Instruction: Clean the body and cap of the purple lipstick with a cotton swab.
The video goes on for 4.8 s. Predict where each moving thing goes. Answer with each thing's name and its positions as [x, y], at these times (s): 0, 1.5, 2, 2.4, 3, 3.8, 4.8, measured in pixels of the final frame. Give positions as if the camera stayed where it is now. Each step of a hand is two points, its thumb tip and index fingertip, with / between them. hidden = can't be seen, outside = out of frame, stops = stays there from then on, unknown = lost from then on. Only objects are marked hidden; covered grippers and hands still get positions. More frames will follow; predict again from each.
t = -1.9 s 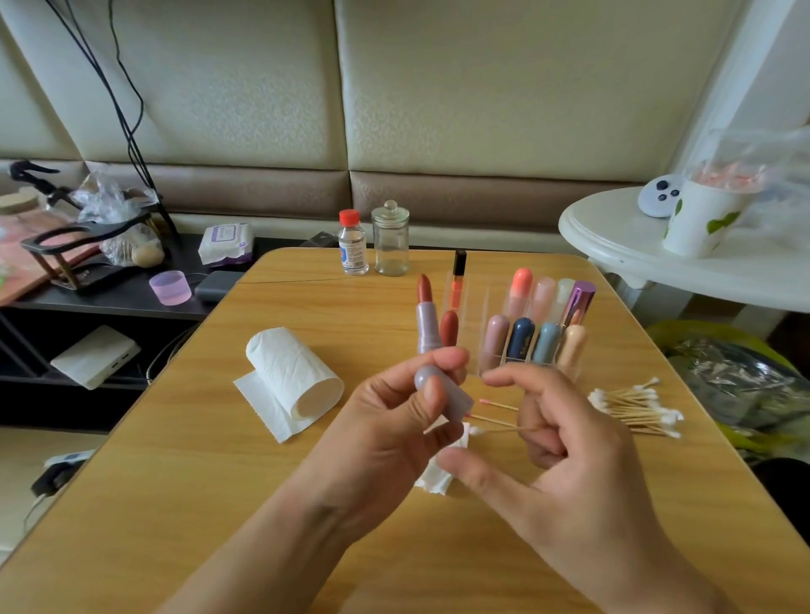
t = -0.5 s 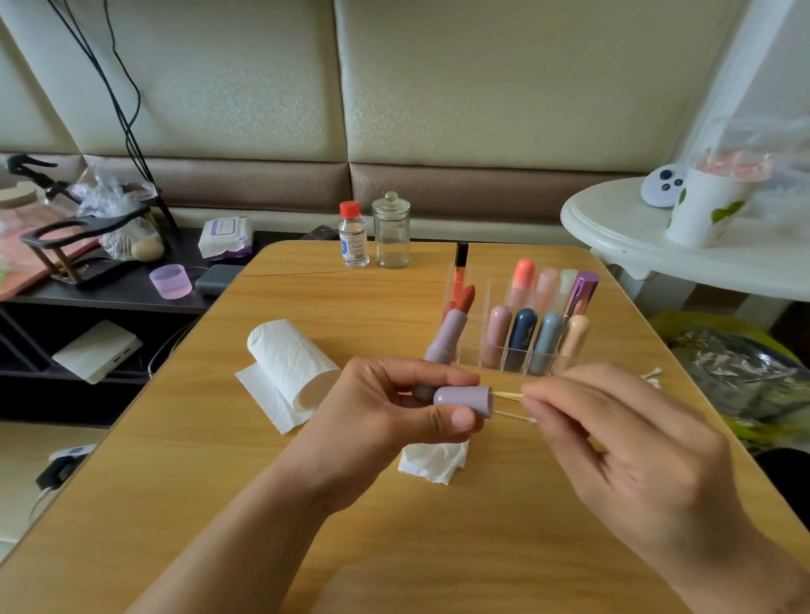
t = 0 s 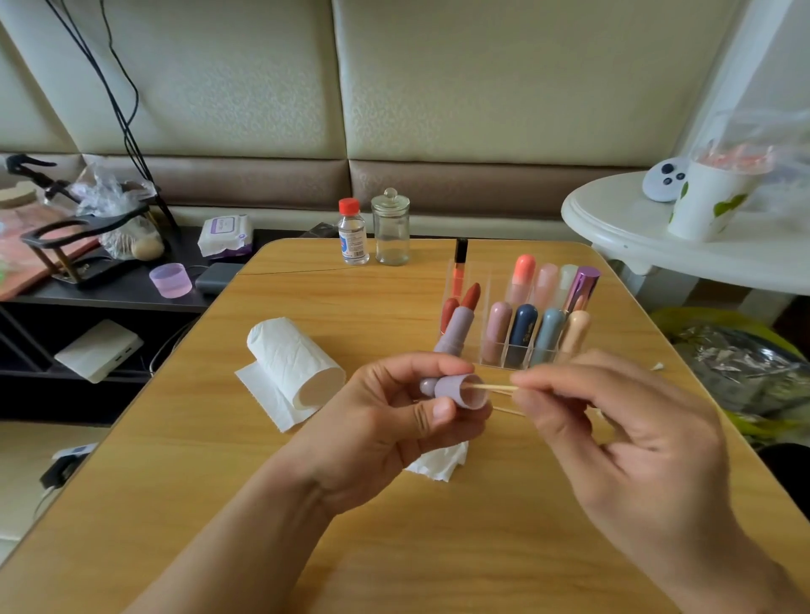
purple lipstick body with red tip: [456, 332] [466, 347] [459, 340] [465, 337] [465, 342] [458, 340] [445, 331]
purple lipstick cap: [461, 391] [466, 408] [453, 399] [463, 397] [467, 400] [459, 407] [451, 400]
wooden cotton swab: [506, 387] [496, 405] [489, 416] [505, 395] [482, 413] [508, 409] [507, 424]
left hand: [462, 413]/[477, 375] [477, 415]/[487, 392] [450, 400]/[471, 382] [468, 411]/[471, 383] [472, 417]/[479, 388] [451, 417]/[471, 392] [444, 409]/[464, 385]
right hand: [528, 387]/[517, 377] [527, 394]/[509, 410] [530, 400]/[501, 423] [531, 387]/[514, 376] [503, 397]/[484, 398] [537, 399]/[529, 405] [542, 413]/[529, 417]

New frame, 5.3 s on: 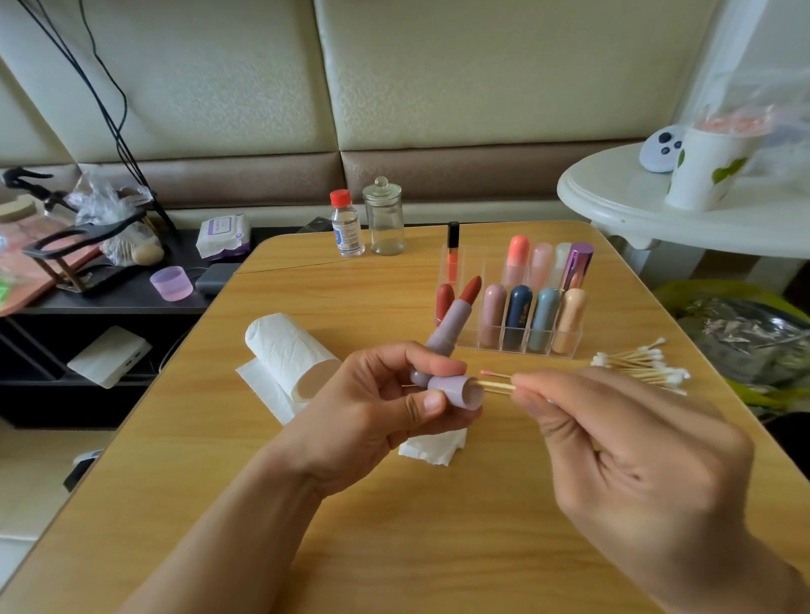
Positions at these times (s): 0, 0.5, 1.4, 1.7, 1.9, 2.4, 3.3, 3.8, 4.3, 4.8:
purple lipstick body with red tip: [451, 325] [450, 320] [429, 311] [431, 311] [416, 302] [415, 297] [431, 305] [433, 315] [437, 321] [453, 331]
purple lipstick cap: [456, 391] [455, 390] [443, 384] [444, 385] [436, 367] [431, 355] [442, 368] [448, 377] [450, 382] [460, 393]
wooden cotton swab: [509, 387] [511, 388] [486, 404] [483, 411] [557, 380] [526, 390] stops
wooden cotton swab: hidden hidden hidden hidden hidden hidden hidden [486, 389] [511, 397] [503, 390]
left hand: [447, 404]/[466, 375] [449, 398]/[465, 370] [448, 394]/[452, 363] [438, 392]/[453, 363] [443, 378]/[446, 347] [431, 369]/[436, 335] [445, 384]/[448, 349] [443, 389]/[459, 363] [446, 390]/[464, 365] [450, 400]/[472, 369]
right hand: [538, 375]/[533, 376] [547, 381]/[537, 376] [504, 402]/[497, 414] [497, 410]/[502, 434] [530, 365]/[520, 379] [557, 353]/[552, 349] [606, 351]/[601, 347] [505, 386]/[490, 375] [513, 404]/[497, 405] [518, 381]/[501, 371]

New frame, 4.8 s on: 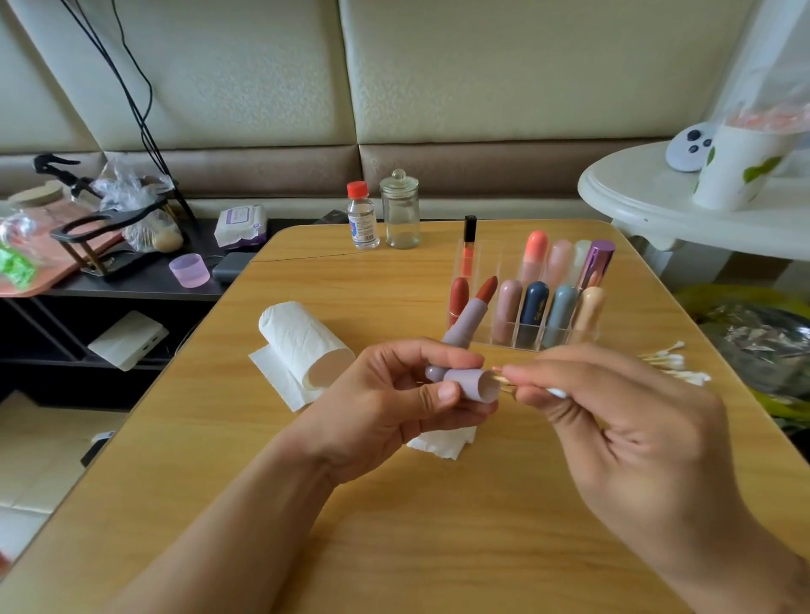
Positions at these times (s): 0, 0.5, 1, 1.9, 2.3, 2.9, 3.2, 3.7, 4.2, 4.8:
purple lipstick body with red tip: [467, 323] [460, 304] [441, 295] [445, 290] [441, 286] hidden hidden hidden [484, 308] [507, 343]
purple lipstick cap: [472, 385] [476, 383] [464, 358] [469, 373] [469, 375] hidden hidden hidden [490, 401] [521, 445]
wooden cotton swab: [516, 384] [507, 396] [515, 366] [473, 386] [475, 388] hidden hidden hidden [572, 321] [566, 362]
left hand: [462, 392]/[485, 362] [470, 400]/[489, 359] [478, 385]/[476, 349] [482, 384]/[469, 361] [482, 379]/[475, 357] unknown
right hand: [532, 375]/[515, 364] [523, 391]/[513, 378] [542, 367]/[522, 349] [494, 390]/[480, 403] [510, 382]/[483, 404] unknown

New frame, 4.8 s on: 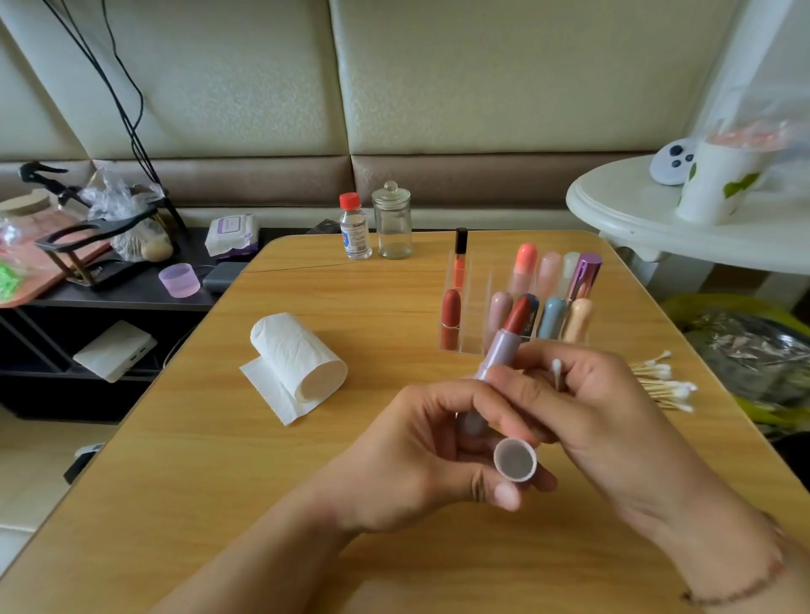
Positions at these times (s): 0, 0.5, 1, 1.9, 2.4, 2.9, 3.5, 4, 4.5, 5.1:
purple lipstick body with red tip: [499, 357] [416, 314] [406, 306] [448, 331] [468, 340] [470, 345] [470, 349] [481, 359] [489, 365] [436, 314]
purple lipstick cap: [514, 458] [469, 374] [457, 370] [478, 383] [483, 398] [485, 404] [486, 411] [489, 419] [496, 430] [473, 379]
wooden cotton swab: [557, 376] [579, 369] [473, 396] [544, 363] [533, 372] [570, 366] [542, 390] [539, 379] [547, 393] [497, 406]
left hand: [525, 490]/[535, 432] [482, 397]/[475, 356] [474, 392]/[459, 361] [479, 397]/[496, 373] [470, 388]/[512, 392] [472, 394]/[510, 402] [475, 397]/[505, 413] [475, 400]/[509, 424] [489, 414]/[515, 435] [482, 399]/[479, 372]
right hand: [480, 369]/[478, 377] [631, 329]/[561, 347] [483, 393]/[471, 402] [578, 340]/[544, 364] [560, 346]/[523, 366] [603, 320]/[565, 368] [567, 336]/[538, 384] [562, 344]/[535, 381] [567, 352]/[547, 399] [512, 406]/[488, 388]

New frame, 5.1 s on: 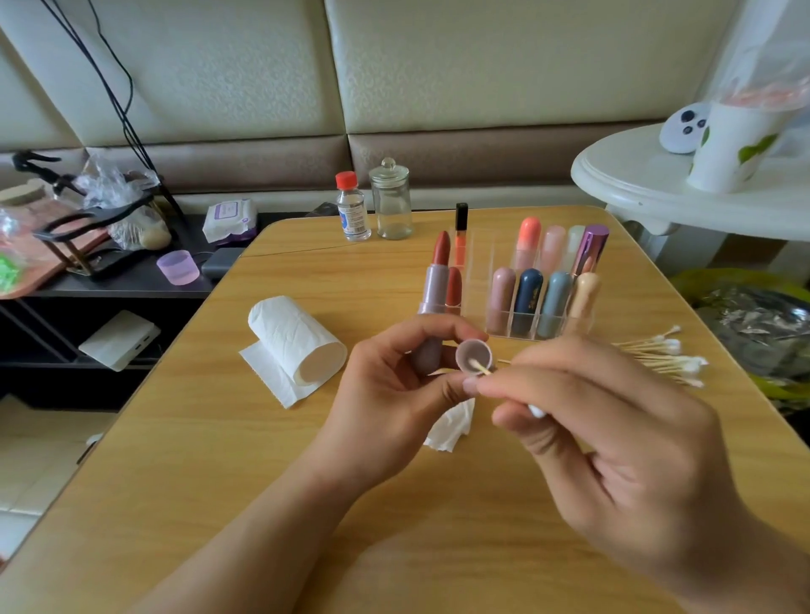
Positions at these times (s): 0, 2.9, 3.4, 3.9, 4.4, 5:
purple lipstick body with red tip: [434, 290] hidden hidden [408, 284] [416, 289] [432, 305]
purple lipstick cap: [473, 356] hidden hidden [448, 349] [452, 355] [457, 370]
wooden cotton swab: [499, 382] hidden hidden [505, 362] [509, 366] [498, 382]

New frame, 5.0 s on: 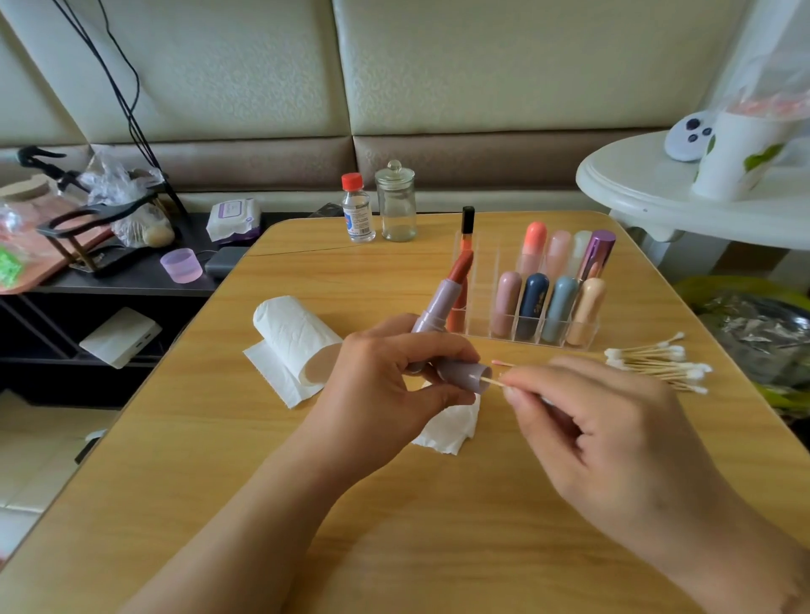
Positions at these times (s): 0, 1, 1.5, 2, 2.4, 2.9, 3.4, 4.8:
purple lipstick cap: [463, 373] [471, 380] [473, 377] [456, 364] [454, 365] [453, 365] [454, 372] [473, 349]
wooden cotton swab: [505, 386] [504, 376] [506, 383] [502, 385] [505, 385] [520, 374] [520, 387] [562, 310]
left hand: [473, 397]/[479, 358] [474, 395]/[485, 359] [474, 393]/[485, 358] [461, 378]/[469, 343] [455, 379]/[464, 342] [456, 381]/[466, 345] [454, 385]/[467, 349] [492, 380]/[485, 343]
right hand: [517, 382]/[504, 385] [514, 377]/[514, 401] [510, 374]/[522, 410] [512, 389]/[522, 424] [508, 379]/[516, 416] [522, 378]/[522, 410] [523, 391]/[536, 429] [580, 341]/[552, 366]

